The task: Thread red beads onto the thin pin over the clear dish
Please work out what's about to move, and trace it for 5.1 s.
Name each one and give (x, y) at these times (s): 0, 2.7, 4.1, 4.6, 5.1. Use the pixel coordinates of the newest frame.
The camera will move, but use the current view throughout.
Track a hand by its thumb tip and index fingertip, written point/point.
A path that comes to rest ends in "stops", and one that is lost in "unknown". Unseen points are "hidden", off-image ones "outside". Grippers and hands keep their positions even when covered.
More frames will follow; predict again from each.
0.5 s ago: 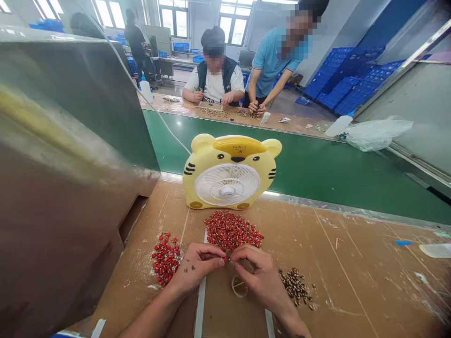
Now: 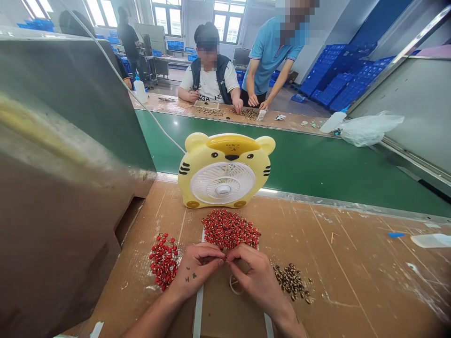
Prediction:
thin wooden pin: (235, 282) (237, 285) hidden (236, 280) (242, 275)
left hand: (222, 260)/(227, 260) (199, 264)/(202, 277) (223, 261)/(224, 258) stops
right hand: (231, 260)/(228, 266) (241, 281)/(242, 289) (237, 286)/(241, 293) (241, 279)/(244, 288) (249, 273)/(250, 283)

